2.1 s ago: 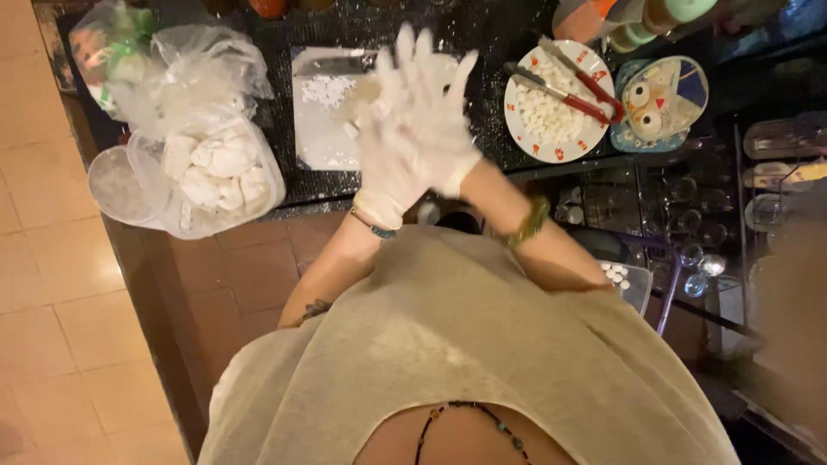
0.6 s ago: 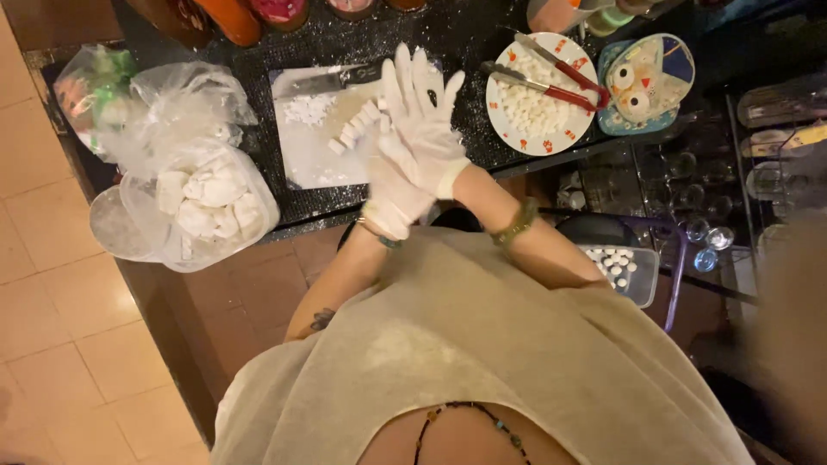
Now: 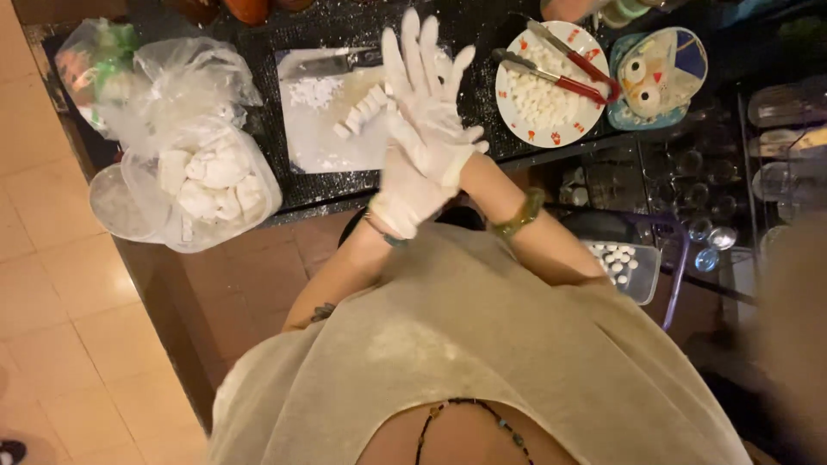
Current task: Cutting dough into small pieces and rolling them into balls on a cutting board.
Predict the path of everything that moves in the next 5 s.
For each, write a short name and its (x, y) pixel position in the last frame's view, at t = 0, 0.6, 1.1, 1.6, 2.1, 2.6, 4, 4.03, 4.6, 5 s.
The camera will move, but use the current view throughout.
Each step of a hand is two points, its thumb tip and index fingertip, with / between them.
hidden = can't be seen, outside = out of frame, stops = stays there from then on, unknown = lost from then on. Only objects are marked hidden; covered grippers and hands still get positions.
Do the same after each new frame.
small white dough ball: hidden hidden hidden hidden hidden (409, 177) hidden hidden hidden (426, 173)
left hand: (376, 121)/(435, 105) (332, 152)/(370, 103) (325, 177)/(330, 95) (359, 133)/(390, 91) (355, 131)/(423, 98) (326, 122)/(378, 84) (349, 132)/(397, 99) (360, 148)/(390, 109) (367, 124)/(427, 108) (363, 121)/(415, 98)
right hand: (392, 157)/(385, 117) (356, 163)/(338, 126) (356, 165)/(377, 93) (364, 179)/(346, 117) (381, 142)/(413, 85) (462, 108)/(392, 64) (348, 196)/(346, 127) (340, 199)/(344, 129) (380, 158)/(367, 98) (445, 134)/(404, 92)

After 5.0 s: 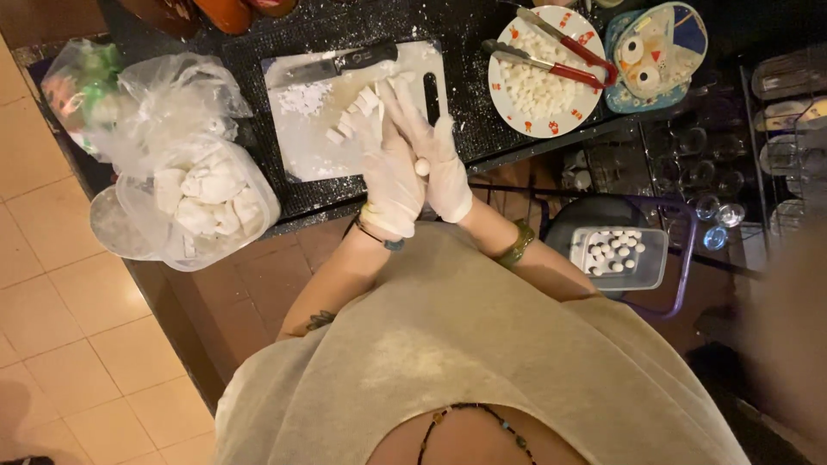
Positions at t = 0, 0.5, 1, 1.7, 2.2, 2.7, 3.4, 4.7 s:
small white dough ball: (421, 167) (456, 172) (485, 177) hidden hidden hidden hidden hidden
small white dough piece: (333, 136) (333, 136) (333, 136) (333, 136) (336, 139) (340, 142) (398, 122) (426, 153)
left hand: (351, 116)/(404, 86) (380, 132)/(401, 104) (450, 112)/(504, 117) (549, 164)/(567, 182) (412, 63)/(454, 57) (359, 151)/(332, 123) (389, 133)/(388, 109) (431, 168)/(422, 136)
right hand: (437, 126)/(390, 82) (394, 158)/(383, 124) (547, 131)/(497, 99) (638, 250)/(607, 267) (636, 238)/(651, 239) (566, 137)/(562, 122) (466, 141)/(456, 129) (430, 158)/(434, 147)

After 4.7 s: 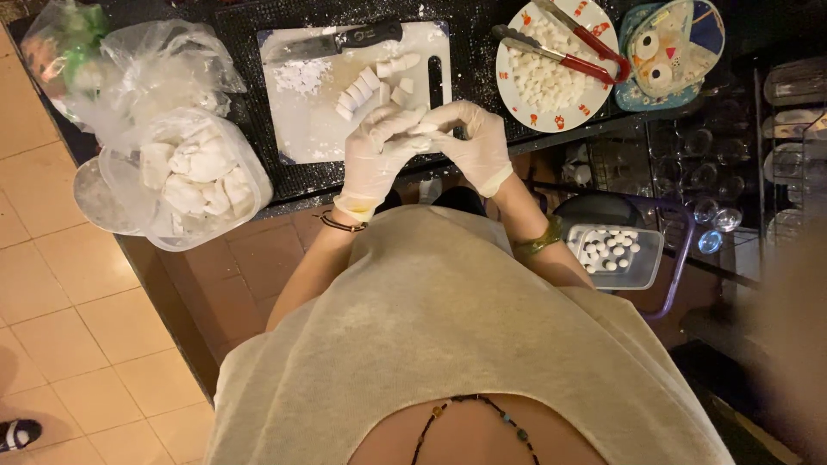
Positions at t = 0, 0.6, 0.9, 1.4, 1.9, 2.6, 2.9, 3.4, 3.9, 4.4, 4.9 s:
small white dough piece: (421, 129) (415, 120) (423, 123) (426, 130) (415, 134) (377, 127) (399, 122) (401, 129) (425, 137) (435, 148) (447, 154)
left hand: (426, 142)/(419, 108) (409, 125)/(409, 120) (416, 135)/(412, 115) (412, 131)/(409, 127) (420, 138)/(411, 113) (381, 121)/(384, 110) (377, 114)/(394, 100) (390, 126)/(401, 115) (411, 133)/(430, 127) (429, 142)/(440, 132) (419, 148)/(441, 143)
right hand: (425, 133)/(431, 122) (416, 137)/(419, 115) (428, 129)/(428, 118) (429, 120)/(421, 114) (416, 137)/(430, 110) (547, 125)/(558, 119) (530, 108)/(556, 109) (528, 107)/(541, 106) (431, 147)/(440, 138) (432, 174)/(442, 115) (445, 170)/(453, 152)

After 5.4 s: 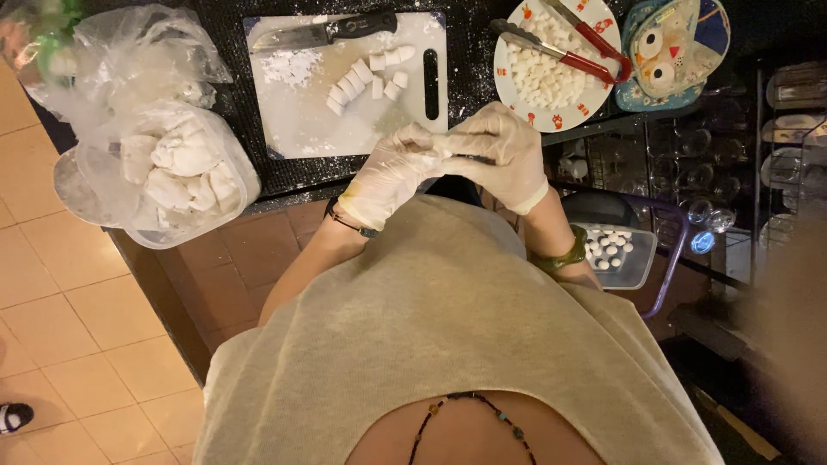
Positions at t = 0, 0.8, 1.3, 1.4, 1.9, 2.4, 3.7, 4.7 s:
small white dough piece: (442, 149) (445, 150) (433, 132) (434, 131) (441, 124) hidden hidden hidden
left hand: (434, 157)/(430, 148) (436, 156)/(436, 143) (426, 140)/(428, 113) (427, 144)/(430, 116) (426, 112)/(399, 56) (366, 113)/(395, 82) (343, 99)/(401, 69) (334, 112)/(389, 65)
right hand: (440, 170)/(443, 142) (443, 171)/(451, 136) (439, 145)/(443, 133) (438, 152)/(444, 141) (465, 68)/(418, 73) (377, 96)/(374, 14) (338, 110)/(367, 34) (351, 152)/(329, 81)

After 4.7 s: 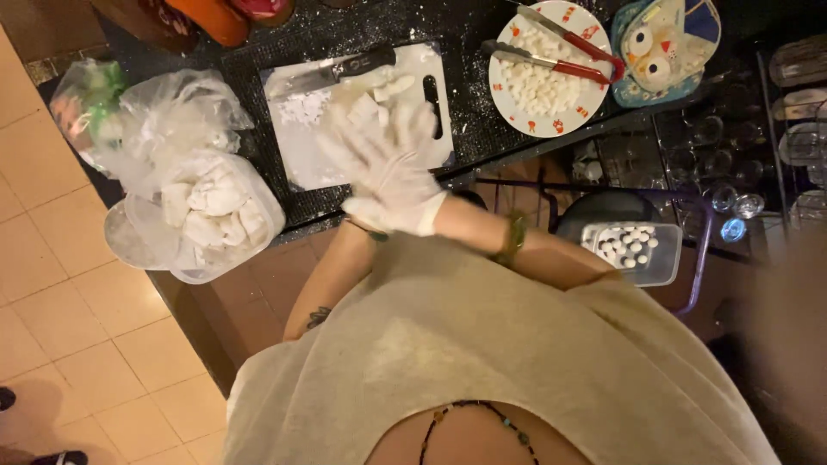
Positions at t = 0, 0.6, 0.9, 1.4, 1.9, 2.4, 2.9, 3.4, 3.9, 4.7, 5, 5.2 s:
small white dough piece: hidden hidden hidden hidden (419, 171) hidden hidden hidden hidden (609, 239) hidden hidden
left hand: (334, 143)/(381, 92) (366, 152)/(364, 95) (363, 172)/(376, 115) (366, 129)/(402, 96) (375, 115)/(436, 96) (372, 142)/(400, 89) (436, 139)/(520, 124) (554, 148)/(587, 174) (659, 228)/(662, 192) (697, 189)/(726, 139) (622, 128)/(660, 141) (559, 107)/(609, 122)
right hand: (356, 177)/(326, 116) (355, 189)/(346, 118) (387, 122)/(386, 54) (375, 162)/(375, 99) (474, 86)/(404, 46) (390, 148)/(392, 94) (420, 147)/(430, 99) (553, 191)/(592, 148) (666, 228)/(661, 199) (631, 243)/(613, 240) (626, 249)/(620, 259) (615, 215)/(624, 219)

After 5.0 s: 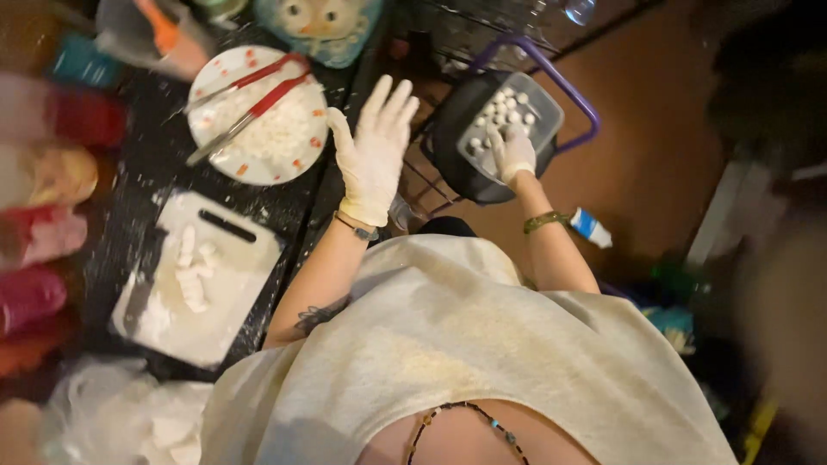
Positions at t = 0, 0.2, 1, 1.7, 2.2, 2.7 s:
left hand: (329, 116)/(378, 75) (276, 149)/(327, 109) (260, 291)/(236, 278) (272, 295)/(238, 329) (240, 322)/(232, 326) (215, 418)/(209, 420)
right hand: (490, 128)/(498, 135) (441, 130)/(452, 123) (266, 285)/(268, 269) (200, 262)/(201, 281) (221, 262)/(216, 274) (271, 360)/(225, 373)

